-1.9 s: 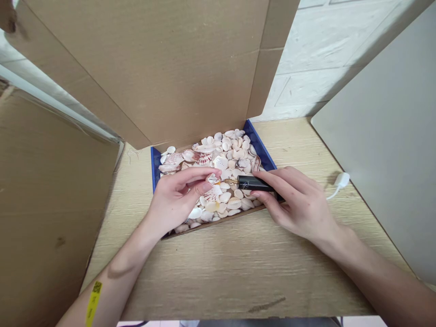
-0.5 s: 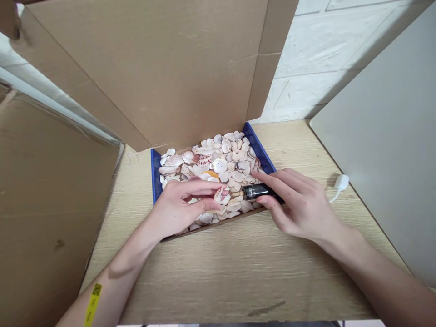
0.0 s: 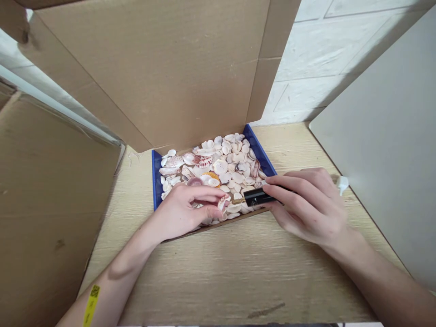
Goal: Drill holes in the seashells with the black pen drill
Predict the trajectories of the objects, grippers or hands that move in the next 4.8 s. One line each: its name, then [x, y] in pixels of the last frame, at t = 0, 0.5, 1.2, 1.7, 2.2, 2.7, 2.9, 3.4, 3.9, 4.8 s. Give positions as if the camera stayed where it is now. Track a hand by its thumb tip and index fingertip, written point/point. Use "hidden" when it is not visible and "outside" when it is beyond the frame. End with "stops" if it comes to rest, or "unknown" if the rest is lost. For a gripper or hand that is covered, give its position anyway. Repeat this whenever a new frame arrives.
black pen drill with white cord: [262, 196] [264, 195] [262, 192] [262, 191] [264, 187] [263, 188] [264, 189] [263, 192] [263, 190] [249, 196]
small pink and white seashell: [223, 203] [224, 203] [222, 193] [220, 189] [221, 192] [221, 192] [224, 197] [222, 193] [224, 196] [221, 190]
left hand: [227, 212]/[228, 197] [225, 211]/[229, 196] [222, 199]/[226, 187] [219, 195]/[223, 183] [219, 196]/[225, 189] [219, 197]/[225, 188] [222, 205]/[226, 192] [220, 200]/[225, 190] [224, 204]/[226, 191] [221, 195]/[224, 183]
right hand: [269, 194]/[263, 190] [258, 201]/[262, 186] [256, 202]/[258, 185] [256, 198]/[258, 182] [260, 195]/[262, 177] [260, 194]/[262, 177] [262, 195]/[263, 179] [253, 202]/[258, 183] [258, 199]/[261, 184] [248, 204]/[244, 186]

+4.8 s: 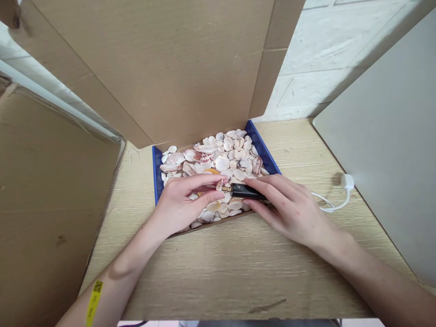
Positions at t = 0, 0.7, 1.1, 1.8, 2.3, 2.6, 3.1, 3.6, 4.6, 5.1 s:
black pen drill with white cord: [251, 193] [251, 189] [260, 190] [261, 186] [261, 184] [265, 184] [262, 188] [265, 198] [266, 198] [264, 193]
small pink and white seashell: [222, 186] [220, 184] [215, 180] [209, 174] [214, 179] [221, 188] [217, 184] [224, 200] [224, 202] [217, 187]
left hand: [222, 192]/[225, 180] [220, 189]/[222, 176] [216, 188]/[218, 173] [211, 182]/[214, 166] [215, 186]/[219, 171] [219, 197]/[227, 186] [219, 191]/[221, 180] [224, 209]/[227, 195] [225, 211]/[230, 196] [219, 193]/[221, 180]
right hand: [250, 201]/[246, 183] [251, 199]/[248, 179] [261, 194]/[257, 182] [257, 196]/[256, 176] [258, 192]/[256, 173] [269, 187]/[267, 174] [259, 196]/[261, 181] [279, 194]/[266, 196] [278, 194]/[268, 196] [254, 205]/[257, 181]

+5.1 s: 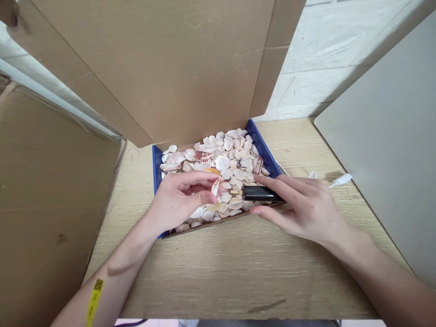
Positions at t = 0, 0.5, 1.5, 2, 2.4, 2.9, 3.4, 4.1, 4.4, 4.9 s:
black pen drill with white cord: [264, 193] [258, 195] [251, 193] [251, 189] [254, 187] [261, 184] [259, 184] [261, 182] stops
small pink and white seashell: [217, 187] [221, 191] [218, 186] [218, 183] [213, 176] [202, 169] [209, 174] [214, 178] stops
left hand: [219, 193]/[221, 180] [226, 203]/[226, 186] [222, 194]/[225, 180] [220, 192]/[220, 178] [216, 186]/[215, 170] [209, 176]/[207, 164] [213, 178]/[216, 168] [216, 181]/[220, 173] stops
right hand: [254, 205]/[257, 181] [269, 194]/[262, 192] [250, 205]/[251, 184] [250, 201]/[249, 176] [256, 195]/[255, 181] [263, 191]/[259, 175] [261, 192]/[256, 176] [263, 190]/[258, 173] stops

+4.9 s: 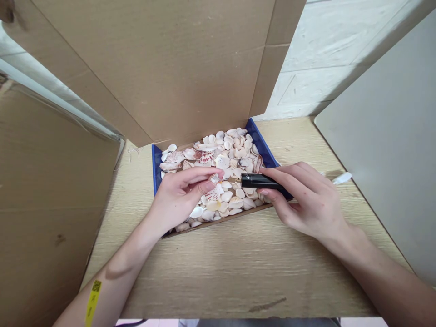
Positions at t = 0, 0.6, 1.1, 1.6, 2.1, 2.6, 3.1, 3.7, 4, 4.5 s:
black pen drill with white cord: [262, 182] [266, 184] [264, 185] [265, 187] [264, 184] [266, 185] [264, 187] [267, 188] [263, 189] [263, 193]
small pink and white seashell: [215, 178] [225, 194] [221, 186] [225, 195] [220, 184] [224, 191] [218, 184] [225, 195] [217, 185] [221, 191]
left hand: [217, 181]/[222, 174] [225, 199]/[229, 190] [222, 193]/[225, 185] [226, 202]/[229, 190] [220, 190]/[221, 177] [224, 200]/[225, 190] [220, 191]/[220, 177] [226, 205]/[229, 189] [219, 191]/[220, 177] [223, 198]/[225, 187]
right hand: [264, 188]/[259, 173] [271, 185]/[267, 169] [258, 194]/[259, 172] [258, 195]/[261, 173] [261, 193]/[263, 176] [264, 193]/[267, 172] [257, 197]/[259, 174] [265, 192]/[273, 176] [257, 198]/[264, 175] [272, 191]/[271, 187]

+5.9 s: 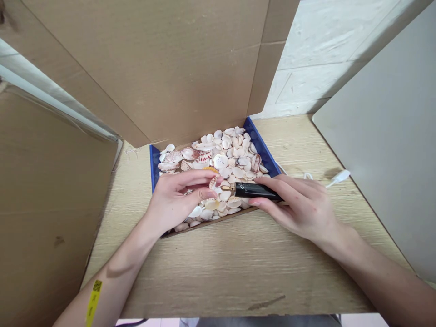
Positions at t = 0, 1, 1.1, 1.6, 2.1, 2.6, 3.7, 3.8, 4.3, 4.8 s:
black pen drill with white cord: [256, 191] [254, 190] [255, 190] [251, 190] [250, 188] [260, 183] [261, 183] [261, 183] [265, 180] [262, 185]
small pink and white seashell: [215, 184] [218, 186] [218, 185] [219, 188] [214, 182] [208, 177] [213, 185] [213, 185] [217, 191] [215, 191]
left hand: [217, 190]/[219, 177] [219, 191]/[225, 180] [221, 191]/[225, 175] [222, 194]/[224, 185] [217, 190]/[221, 178] [211, 181]/[217, 167] [215, 182]/[225, 173] [215, 182]/[225, 173] [219, 189]/[230, 186] [219, 188]/[226, 178]
right hand: [252, 199]/[257, 182] [252, 200]/[257, 182] [252, 201]/[257, 181] [250, 198]/[251, 173] [250, 198]/[247, 181] [259, 191]/[257, 173] [259, 192]/[256, 173] [260, 192]/[256, 174] [267, 187]/[264, 174] [255, 195]/[256, 174]

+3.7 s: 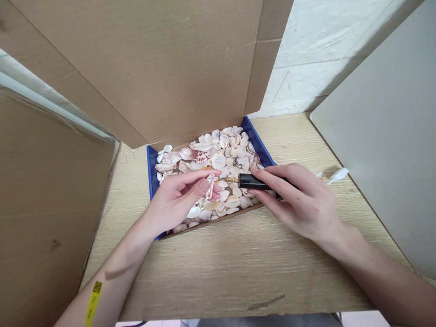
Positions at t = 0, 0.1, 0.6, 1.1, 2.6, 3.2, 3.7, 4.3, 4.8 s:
small pink and white seashell: [211, 185] [211, 185] [214, 192] [213, 191] [215, 193] [214, 193] [216, 192] [213, 188] [212, 190]
left hand: [213, 182]/[223, 173] [213, 183]/[223, 173] [217, 189]/[228, 186] [216, 188]/[224, 178] [219, 192]/[228, 183] [218, 189]/[224, 179] [219, 189]/[225, 182] [216, 186]/[219, 176] [217, 186]/[220, 177]
right hand: [257, 192]/[253, 173] [258, 192]/[254, 173] [265, 187]/[261, 173] [254, 195]/[253, 173] [258, 189]/[261, 173] [259, 191]/[260, 179] [259, 190]/[261, 175] [255, 195]/[254, 178] [255, 193]/[255, 176]

